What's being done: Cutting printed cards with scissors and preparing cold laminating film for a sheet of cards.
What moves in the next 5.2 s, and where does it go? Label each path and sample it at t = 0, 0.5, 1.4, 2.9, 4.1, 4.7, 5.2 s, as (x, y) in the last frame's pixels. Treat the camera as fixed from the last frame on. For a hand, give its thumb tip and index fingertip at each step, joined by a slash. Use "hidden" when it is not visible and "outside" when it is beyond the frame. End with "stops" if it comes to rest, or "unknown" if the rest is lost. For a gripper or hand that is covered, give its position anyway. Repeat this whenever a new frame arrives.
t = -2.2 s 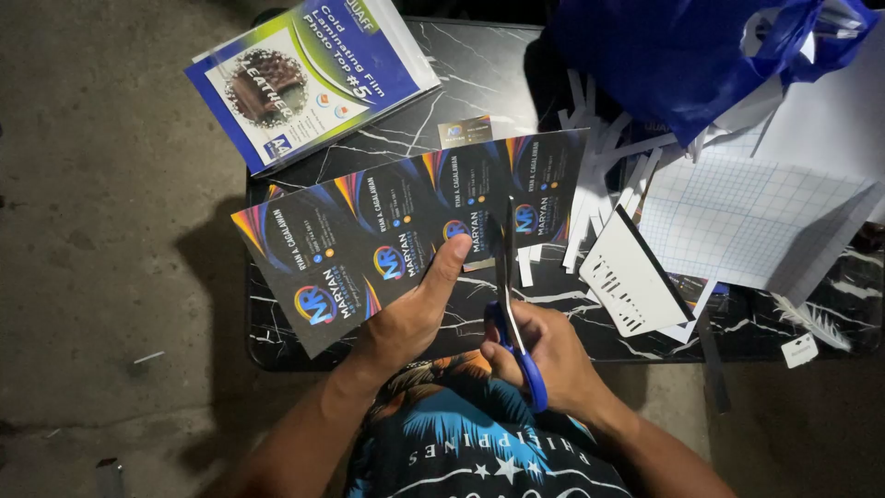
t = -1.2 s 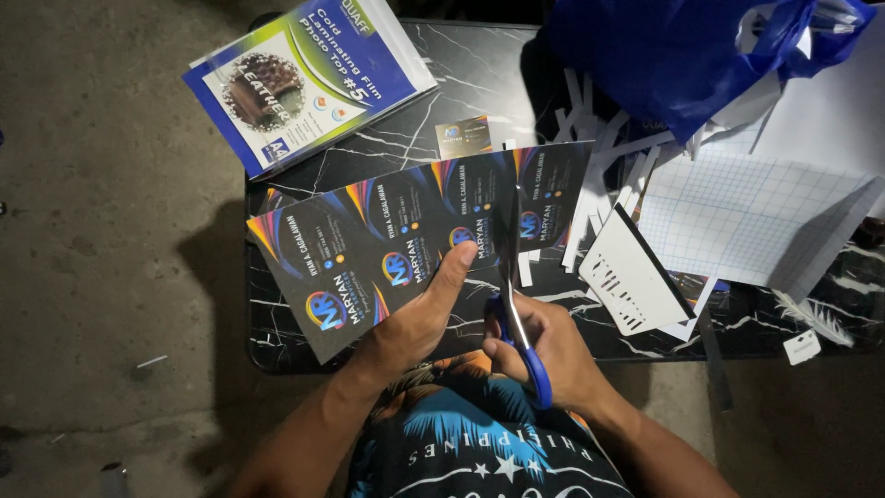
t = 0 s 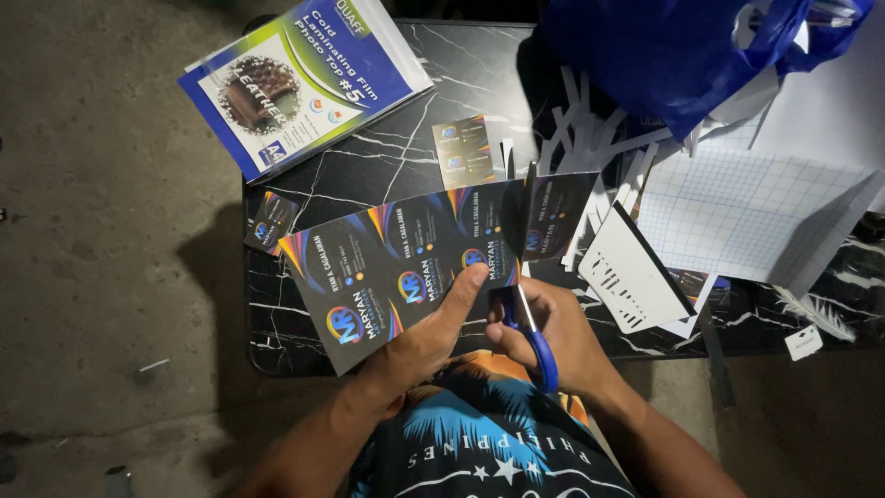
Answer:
blue-handled scissors: (521, 288) (525, 288) (526, 284) (490, 278) (497, 305) stops
strip of dark printed business cards: (437, 257) (441, 259) (440, 268) (384, 218) (443, 208) stops
left hand: (480, 278)/(476, 268) (483, 287)/(481, 276) (482, 289)/(489, 279) (398, 237)/(383, 216) (459, 241)/(457, 230) stops
right hand: (489, 334)/(494, 319) (492, 330)/(495, 319) (494, 322)/(483, 293) (468, 316)/(476, 299) (473, 354)/(489, 341) stops

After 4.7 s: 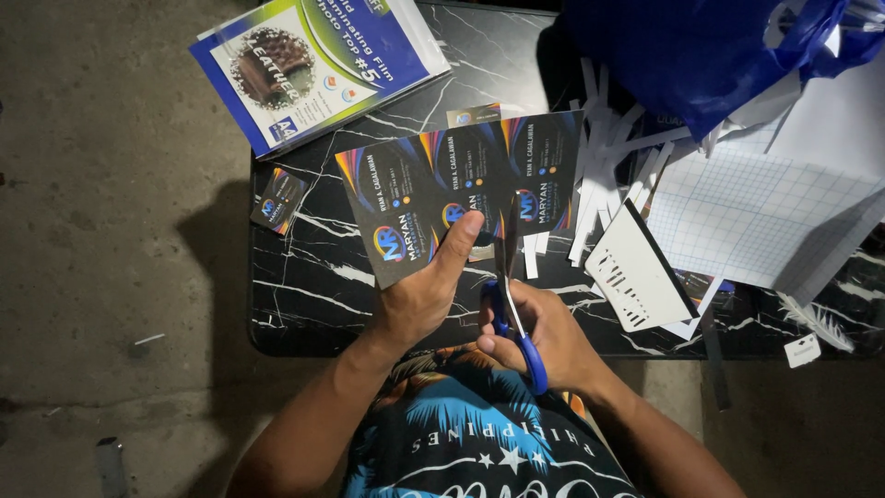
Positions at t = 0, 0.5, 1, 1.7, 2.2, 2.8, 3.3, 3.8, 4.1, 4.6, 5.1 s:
blue-handled scissors: (506, 293) (507, 295) (507, 295) (517, 287) (517, 283) (526, 275) (529, 272) (529, 272) (528, 274) (491, 262) (449, 260)
strip of dark printed business cards: (459, 191) (460, 192) (464, 194) (482, 210) (482, 208) (491, 224) (492, 236) (489, 237) (487, 238) (444, 224) (382, 241)
left hand: (473, 224)/(470, 213) (474, 228)/(474, 217) (478, 227)/(474, 221) (493, 241)/(490, 237) (494, 241)/(493, 237) (500, 253)/(506, 248) (502, 261)/(509, 264) (501, 263)/(508, 262) (499, 266)/(506, 258) (462, 246)/(462, 238) (403, 250)/(394, 239)
right hand: (479, 341)/(497, 331) (480, 342)/(498, 334) (479, 336)/(493, 339) (486, 336)/(503, 326) (491, 325)/(501, 331) (493, 318)/(505, 317) (495, 317)/(494, 292) (499, 313)/(491, 295) (498, 315)/(492, 301) (470, 296)/(476, 298) (431, 279)/(436, 289)

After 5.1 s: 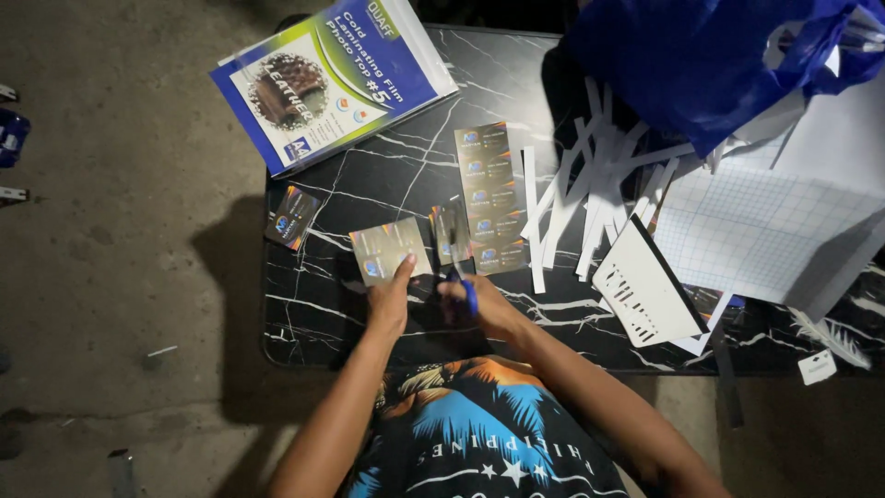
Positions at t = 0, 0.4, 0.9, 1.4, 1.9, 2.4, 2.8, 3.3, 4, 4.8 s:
blue-handled scissors: (456, 268) (520, 227) (500, 305) (511, 299) (511, 298) (511, 298) (509, 294) (508, 299) (514, 294) (522, 289)
strip of dark printed business cards: (390, 250) (445, 245) (470, 191) (501, 193) (503, 190) (503, 190) (505, 191) (503, 199) (513, 215) (509, 232)
left hand: (411, 259)/(402, 248) (434, 260)/(433, 248) (452, 221)/(448, 200) (478, 223)/(472, 202) (481, 221)/(472, 202) (480, 221)/(471, 207) (482, 221)/(473, 204) (478, 211)/(467, 160) (492, 229)/(477, 191) (501, 241)/(496, 192)
right hand: (438, 288)/(443, 297) (489, 259)/(492, 251) (477, 353)/(487, 337) (486, 346)/(499, 332) (484, 345)/(500, 334) (487, 343)/(503, 335) (489, 339)/(501, 336) (487, 341)/(499, 344) (489, 344)/(501, 340) (493, 339)/(504, 330)

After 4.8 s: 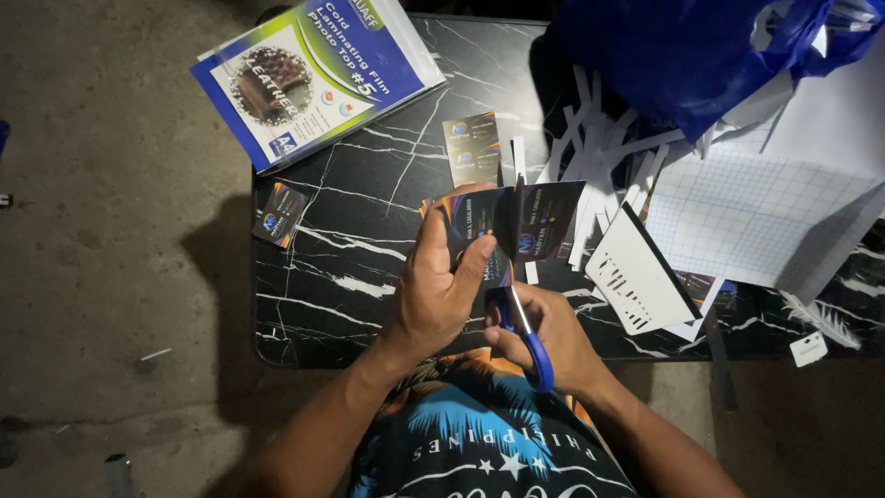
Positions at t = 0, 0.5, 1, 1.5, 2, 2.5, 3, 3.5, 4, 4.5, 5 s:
blue-handled scissors: (513, 288) (514, 284) (515, 278) (488, 270) (432, 259) (491, 267) (486, 147) (529, 145) (577, 138) (599, 182) (511, 318)
strip of dark printed business cards: (498, 231) (492, 238) (485, 247) (463, 230) (408, 234) (421, 231) (422, 225) (426, 218) (423, 222) hidden hidden
strip of dark printed business cards: (473, 149) (473, 149) (473, 149) (473, 149) (473, 149) (473, 149) (473, 149) (486, 181) hidden (369, 259) (357, 236)
left hand: (489, 241)/(484, 191) (489, 246)/(480, 201) (492, 255)/(481, 221) (462, 238)/(458, 219) (404, 242)/(398, 231) (417, 246)/(392, 227) (465, 283)/(462, 251) (460, 278)/(457, 250) (491, 277)/(503, 278) (434, 235)/(447, 221) (438, 244)/(453, 221)
right hand: (485, 339)/(496, 329) (489, 331)/(496, 331) (489, 325)/(491, 320) (469, 304)/(470, 300) (422, 280)/(430, 290) (476, 289)/(482, 293) (491, 183)/(506, 163) (510, 176)/(520, 168) (535, 190)/(551, 177) (549, 219)/(565, 198) (484, 364)/(492, 336)

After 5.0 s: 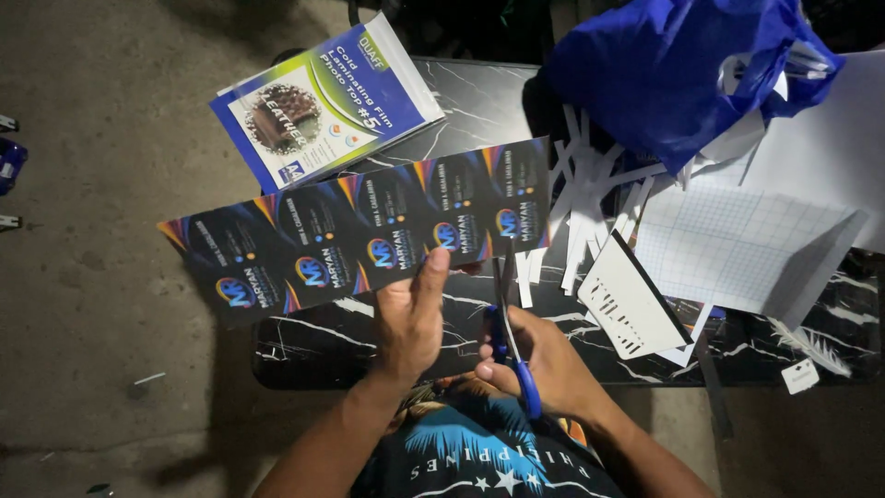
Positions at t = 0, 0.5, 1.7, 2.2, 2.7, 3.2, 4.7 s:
blue-handled scissors: (506, 329) (514, 316) (518, 318) (519, 316) (519, 316) (518, 313) (521, 301)
strip of dark printed business cards: (373, 228) (385, 242) (386, 245) (388, 247) (394, 239) (397, 254) (402, 274)
left hand: (438, 255)/(452, 235) (458, 265)/(471, 244) (461, 265)/(478, 248) (464, 265)/(479, 245) (461, 304)/(468, 287) (451, 265)/(452, 255) (459, 281)/(460, 271)
right hand: (480, 373)/(487, 346) (486, 369)/(494, 345) (487, 367)/(494, 343) (491, 360)/(505, 355) (492, 355)/(502, 353) (486, 361)/(501, 355) (492, 346)/(503, 342)

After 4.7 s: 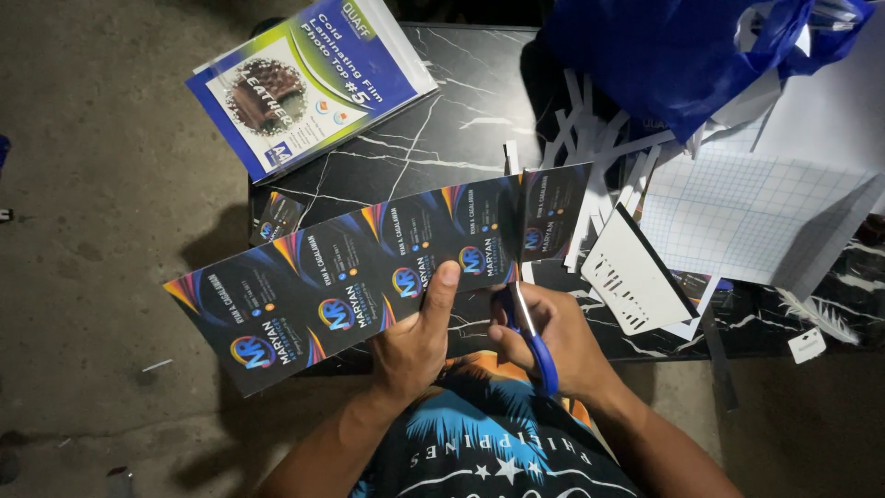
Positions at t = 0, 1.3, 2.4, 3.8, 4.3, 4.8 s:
blue-handled scissors: (519, 288) (483, 253) (502, 222) (498, 302) stops
strip of dark printed business cards: (390, 267) (384, 244) (390, 252) (400, 221) stops
left hand: (450, 272)/(452, 260) (432, 250)/(432, 244) (414, 267)/(415, 257) (447, 245)/(447, 237) stops
right hand: (489, 336)/(500, 331) (461, 287)/(465, 287) (475, 257)/(478, 251) (471, 347)/(484, 331) (468, 346)/(485, 333) (476, 342)/(491, 335)

